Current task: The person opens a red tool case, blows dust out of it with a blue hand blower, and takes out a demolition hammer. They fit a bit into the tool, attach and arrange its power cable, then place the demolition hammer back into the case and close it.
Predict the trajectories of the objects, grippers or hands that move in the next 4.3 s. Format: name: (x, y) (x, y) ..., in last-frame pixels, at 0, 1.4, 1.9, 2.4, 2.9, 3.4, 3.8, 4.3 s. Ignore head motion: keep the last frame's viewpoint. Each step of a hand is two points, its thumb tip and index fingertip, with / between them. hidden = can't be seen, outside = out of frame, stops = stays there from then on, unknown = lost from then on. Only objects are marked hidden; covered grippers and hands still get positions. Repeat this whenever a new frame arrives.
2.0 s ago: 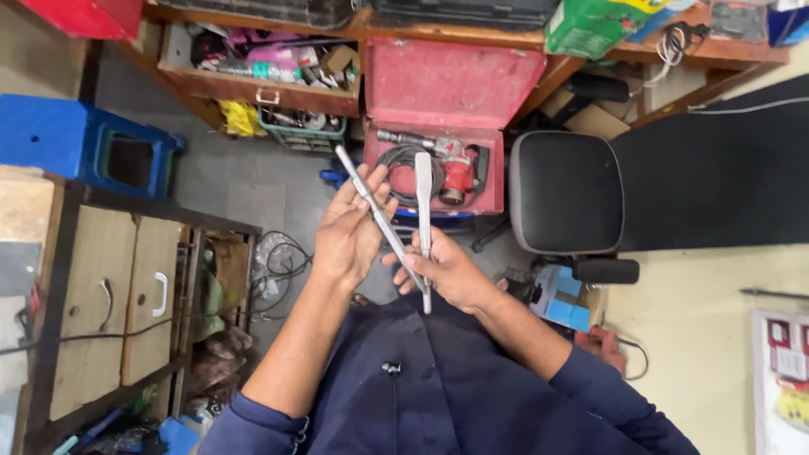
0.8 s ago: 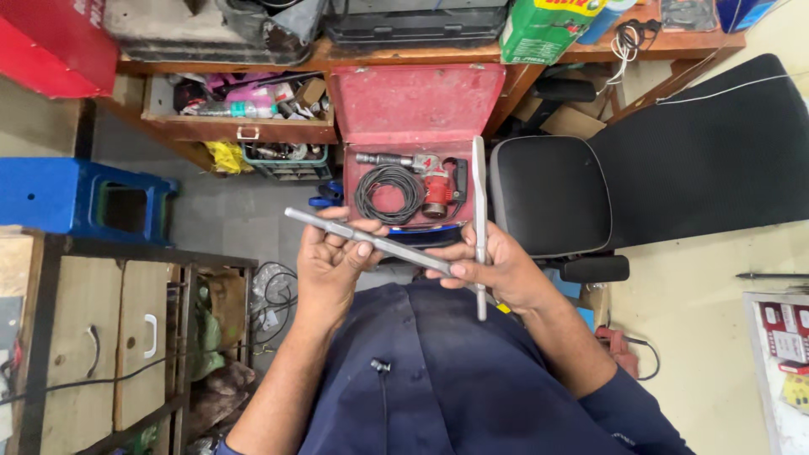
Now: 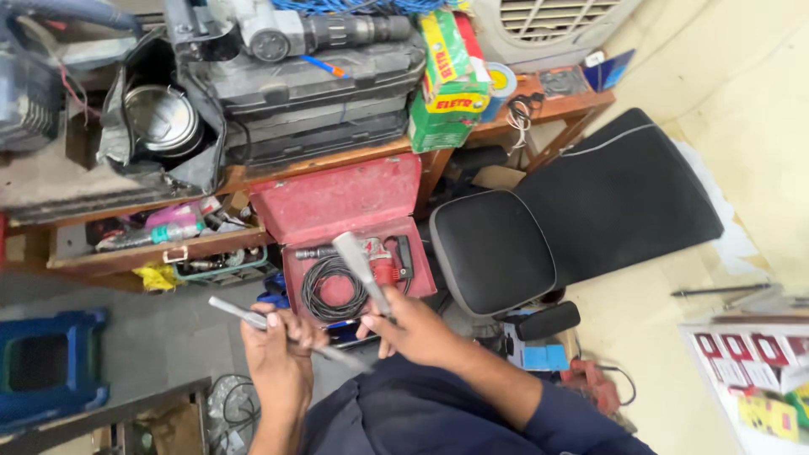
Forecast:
pointed steel chisel bit: (288, 332) hidden hidden hidden hidden hidden hidden (262, 333)
flat steel chisel bit: (368, 281) hidden (266, 284) (249, 318) (259, 307) (253, 294) (255, 325) (256, 356)
slim steel chisel bit: hidden hidden (337, 243) (325, 279) (347, 264) (355, 220) hidden hidden
left hand: (281, 317)/(280, 313) (249, 291)/(241, 296) (285, 261)/(280, 250) (260, 287)/(262, 273) (276, 274)/(267, 272) (273, 268)/(275, 263) (234, 310)/(234, 304) (240, 337)/(235, 312)

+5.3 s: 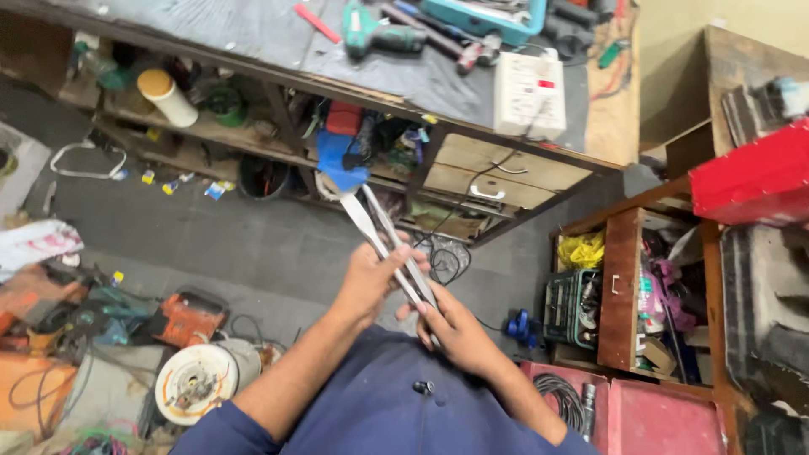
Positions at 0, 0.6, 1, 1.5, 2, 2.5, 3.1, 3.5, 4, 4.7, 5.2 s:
pointed steel chisel bit: (399, 246) (261, 132) (249, 58) (224, 5) (224, 5) (224, 5) (224, 5) (224, 5) (224, 5) (240, 143) (421, 270)
flat steel chisel bit: (383, 253) (250, 140) (226, 54) (222, 36) (165, 6) (214, 18) outside outside (271, 51) (274, 188) (369, 339)
striped rag: hidden outside outside outside (171, 32) outside (215, 37) (181, 66) (165, 30) (246, 153) (390, 286)
left hand: (403, 250)/(405, 236) (256, 126)/(263, 110) (226, 42)/(228, 36) outside outside outside outside (174, 12)/(173, 29) outside (224, 94)/(229, 89) (404, 248)/(415, 270)
right hand: (422, 305)/(409, 284) (303, 168)/(283, 164) (269, 64)/(266, 77) (240, 43)/(242, 72) (165, 8)/(177, 24) (202, 29)/(209, 38) outside outside (253, 36)/(258, 15) (242, 166)/(246, 177) (369, 308)/(385, 305)

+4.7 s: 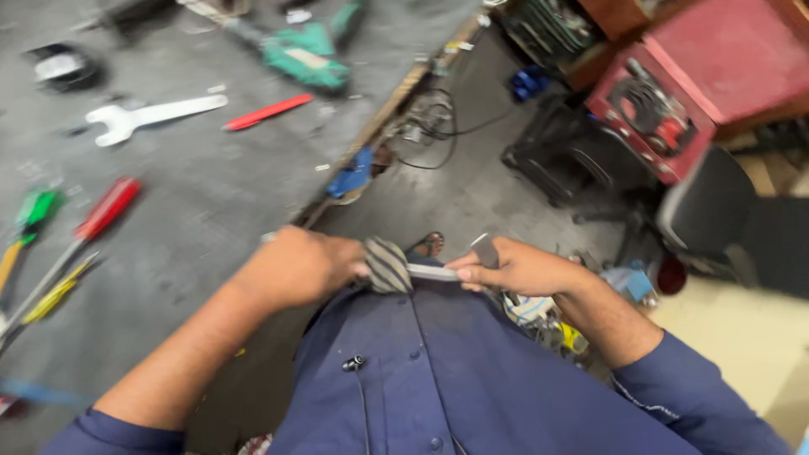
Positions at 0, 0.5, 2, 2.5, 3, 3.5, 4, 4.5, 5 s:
pointed steel chisel bit: (411, 269) (597, 150) (697, 106) (693, 71) (652, 64) hidden hidden hidden hidden
flat steel chisel bit: (487, 253) (651, 223) (703, 109) (711, 60) (671, 60) (706, 46) stops
striped rag: (386, 265) (622, 174) (693, 104) (703, 59) (660, 60) (695, 47) (669, 81) (671, 84) (673, 86)
red and grey demolition hammer: (667, 111) (667, 111) (667, 111) (686, 116) (684, 115) (699, 106) stops
coiled black power cable: (641, 104) (641, 104) (641, 104) (641, 104) (641, 104) (641, 106) (619, 118) (641, 112) (632, 113)
left hand: (354, 266)/(341, 257) (591, 156)/(596, 156) (691, 118)/(676, 103) (700, 75)/(693, 69) (653, 75)/(649, 61) (686, 44)/(679, 47) (666, 79)/(655, 75) (707, 84)/(682, 94) (673, 84)/(653, 82)
right hand: (463, 276)/(454, 276) (624, 214)/(613, 199) (707, 82)/(701, 84) (727, 105)/(746, 108) (708, 110)/(713, 109) (677, 63)/(683, 64) (650, 90)/(659, 81) (684, 85)/(692, 75) (679, 88)/(683, 84)

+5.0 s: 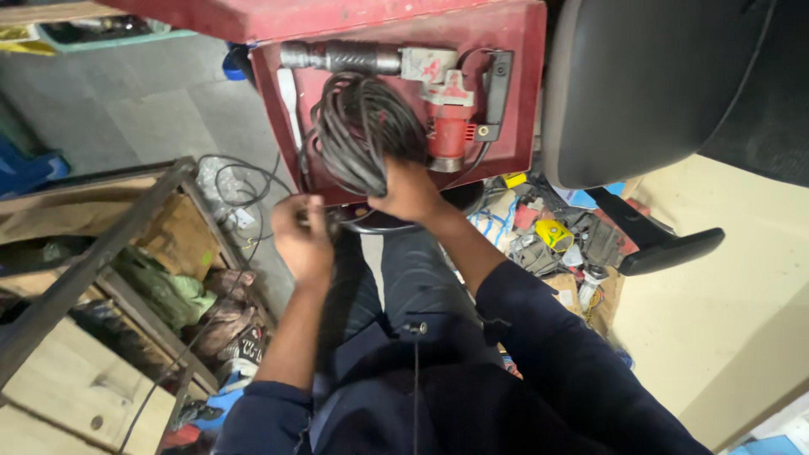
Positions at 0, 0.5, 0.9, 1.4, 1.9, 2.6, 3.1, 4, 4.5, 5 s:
striped rag: (331, 221) (355, 230) (371, 226) (372, 213) (338, 297) (344, 448) outside outside outside hidden
red and grey demolition hammer: (441, 80) (441, 80) (441, 80) (441, 79) (437, 121) (333, 369) outside outside outside outside
coiled black power cable: (365, 133) (367, 131) (369, 135) (367, 143) (333, 206) (312, 377) outside outside outside outside
left hand: (336, 184)/(311, 187) (342, 180)/(341, 179) (381, 187)/(369, 164) (376, 147)/(370, 134) (332, 250)/(331, 229) (321, 424)/(320, 410) outside outside outside outside
right hand: (348, 194)/(356, 146) (344, 188)/(340, 145) (350, 183)/(345, 128) (469, 67)/(492, 46) (471, 168)/(471, 154) (379, 429)/(365, 408) outside outside outside outside

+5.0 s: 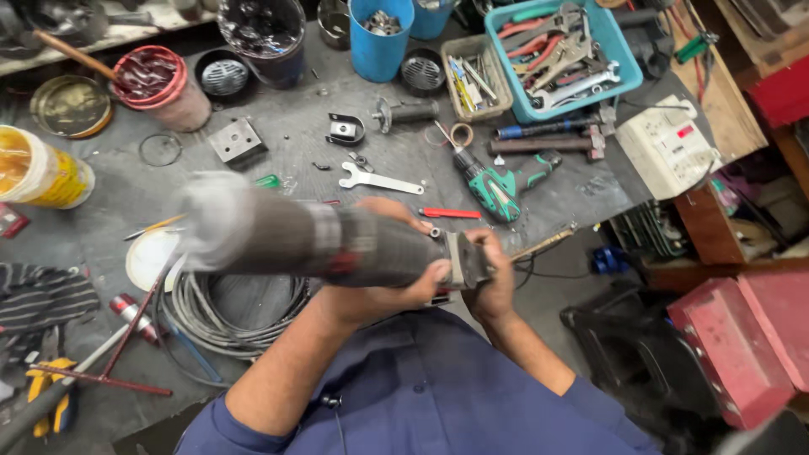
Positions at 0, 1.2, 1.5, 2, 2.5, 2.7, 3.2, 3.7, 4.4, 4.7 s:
red and grey demolition hammer: (398, 257) (474, 253) (478, 258) (490, 251) (461, 239) (472, 242) (479, 255) (509, 262) (466, 242) (471, 248)
black U-shaped clamp band: (345, 130) (345, 130) (345, 130) (345, 130) (345, 130) (345, 130) (379, 107) (494, 202) (578, 193) (537, 240)
small grey clamp bracket: (343, 128) (357, 121) (361, 119) (538, 277) hidden hidden hidden (338, 136) stops
left hand: (445, 272)/(413, 227) (356, 132)/(329, 119) (373, 123)/(368, 102) (539, 283)/(530, 226) (327, 143)/(327, 130) (325, 161)/(319, 144) (385, 136)/(387, 123) (472, 215)/(478, 186) (478, 249)/(474, 204) (501, 260)/(483, 196)
right hand: (491, 253)/(474, 242) (482, 265)/(528, 194) (498, 247)/(560, 172) (500, 303)/(577, 236) (471, 187)/(477, 147) (493, 210)/(491, 164) (490, 285)/(475, 221) (504, 297)/(501, 239) (588, 230)/(594, 191) (547, 258)/(548, 226)

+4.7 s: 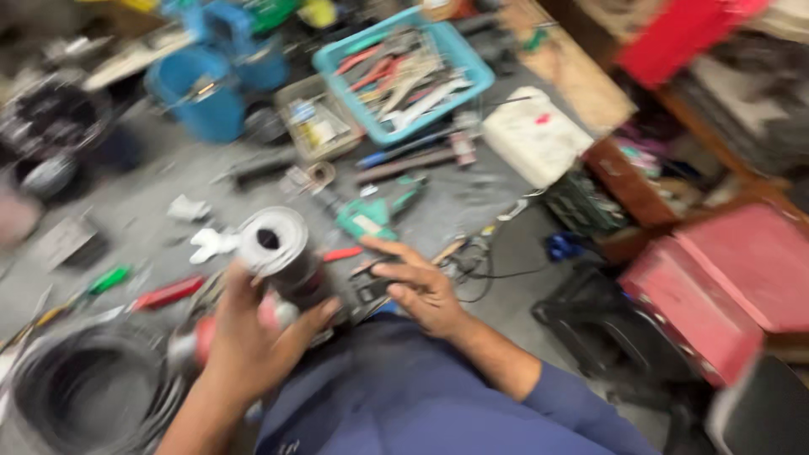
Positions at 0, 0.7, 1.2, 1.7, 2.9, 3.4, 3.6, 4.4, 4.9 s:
red and grey demolition hammer: (284, 310) (286, 300) (295, 304) (295, 314) (281, 338) (296, 342) (292, 345) (283, 345) (281, 338)
black U-shaped clamp band: (377, 276) (363, 274) hidden hidden (302, 329) (302, 332) (302, 332) (301, 335) (300, 328)
small dark clamp bolt: (211, 231) (211, 231) (211, 231) hidden (225, 219) (275, 324) (288, 332) (298, 340) (290, 334)
left hand: (330, 311)/(284, 251) (328, 300)/(273, 222) (347, 296)/(309, 233) (235, 286)/(209, 230) (225, 234)/(217, 224) (282, 331)/(279, 316) (296, 338)/(294, 326) (296, 340)/(275, 305) (295, 337)/(275, 270)
right hand: (387, 293)/(377, 261) (359, 306)/(368, 229) (329, 329)/(318, 267) (307, 341)/(296, 283) (306, 367)/(309, 280) (302, 374)/(311, 286) (298, 375)/(309, 285) (301, 389)/(300, 282) (307, 385)/(307, 270)

